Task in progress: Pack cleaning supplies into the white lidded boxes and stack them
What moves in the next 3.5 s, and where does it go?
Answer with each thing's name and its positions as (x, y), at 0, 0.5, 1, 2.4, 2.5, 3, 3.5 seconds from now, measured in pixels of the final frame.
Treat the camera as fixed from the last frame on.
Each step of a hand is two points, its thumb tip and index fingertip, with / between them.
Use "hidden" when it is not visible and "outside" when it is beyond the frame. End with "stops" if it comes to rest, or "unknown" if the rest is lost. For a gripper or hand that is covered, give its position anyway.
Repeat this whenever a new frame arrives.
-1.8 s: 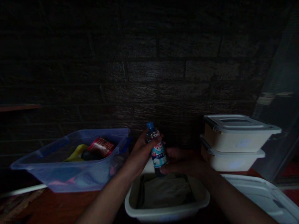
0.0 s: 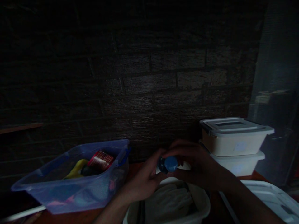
small bottle with blue cap and label: (166, 164) (169, 167) (170, 169) (167, 185) (167, 185) (173, 185) (170, 184)
left hand: (172, 172)/(174, 154) (170, 174)/(174, 153) (173, 185)/(177, 156) (159, 199)/(163, 186) (158, 199)/(161, 186) (164, 192)/(169, 191) (160, 184)/(164, 183)
right hand: (171, 176)/(161, 160) (173, 178)/(162, 166) (178, 146)/(175, 139) (185, 184)/(180, 177) (184, 183)/(179, 176) (182, 180)/(179, 182) (181, 184)/(177, 180)

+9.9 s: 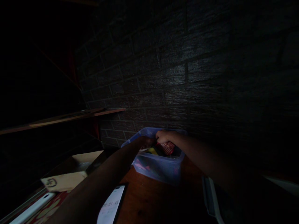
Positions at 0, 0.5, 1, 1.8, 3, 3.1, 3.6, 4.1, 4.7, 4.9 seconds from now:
yellow sponge with green scouring side: hidden hidden (152, 133) (239, 133) (280, 151) (284, 152) (286, 150) (286, 151) (283, 149) (287, 151)

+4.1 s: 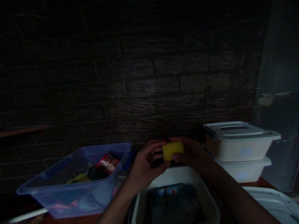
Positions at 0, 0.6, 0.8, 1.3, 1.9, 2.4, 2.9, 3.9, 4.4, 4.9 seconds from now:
yellow sponge with green scouring side: (173, 151) (170, 150) (171, 151) (170, 151) (168, 150) (168, 150) (166, 151) (164, 150) (168, 149) (167, 148)
left hand: (169, 163)/(167, 144) (165, 157)/(165, 148) (166, 158)/(166, 150) (171, 162)/(167, 143) (169, 157)/(166, 144) (169, 157)/(166, 145) (169, 160)/(165, 143) (161, 151)/(162, 140) (166, 154)/(163, 142) (167, 157)/(163, 139)
right hand: (174, 160)/(170, 141) (174, 159)/(170, 143) (174, 160)/(169, 142) (172, 160)/(169, 148) (174, 162)/(170, 141) (173, 160)/(170, 142) (172, 157)/(169, 141) (173, 157)/(169, 144) (172, 154)/(169, 141) (173, 156)/(169, 141)

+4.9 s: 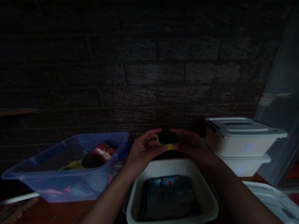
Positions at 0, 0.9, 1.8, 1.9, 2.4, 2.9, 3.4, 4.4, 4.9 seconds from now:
left hand: (167, 148)/(163, 130) (160, 138)/(159, 131) (164, 140)/(163, 136) (162, 139)/(161, 132) (161, 139)/(164, 135) (164, 142)/(166, 135) (158, 138)/(164, 137) (167, 149)/(164, 132) (168, 154)/(165, 132)
right hand: (174, 148)/(169, 132) (173, 151)/(168, 134) (174, 139)/(170, 131) (173, 142)/(170, 130) (173, 140)/(169, 137) (173, 139)/(168, 140) (174, 141)/(169, 136) (174, 150)/(171, 130) (175, 150)/(172, 132)

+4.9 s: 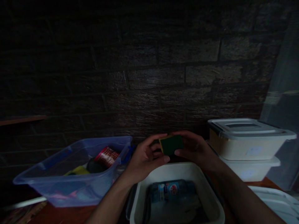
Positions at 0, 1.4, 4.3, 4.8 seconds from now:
yellow sponge with green scouring side: (171, 145) (171, 147) (174, 204) (176, 204)
left hand: (170, 158)/(166, 135) (165, 146)/(167, 143) (168, 217)/(170, 207) unknown
right hand: (177, 154)/(174, 136) (175, 153)/(170, 142) (188, 209)/(185, 203) (178, 203)/(176, 208)

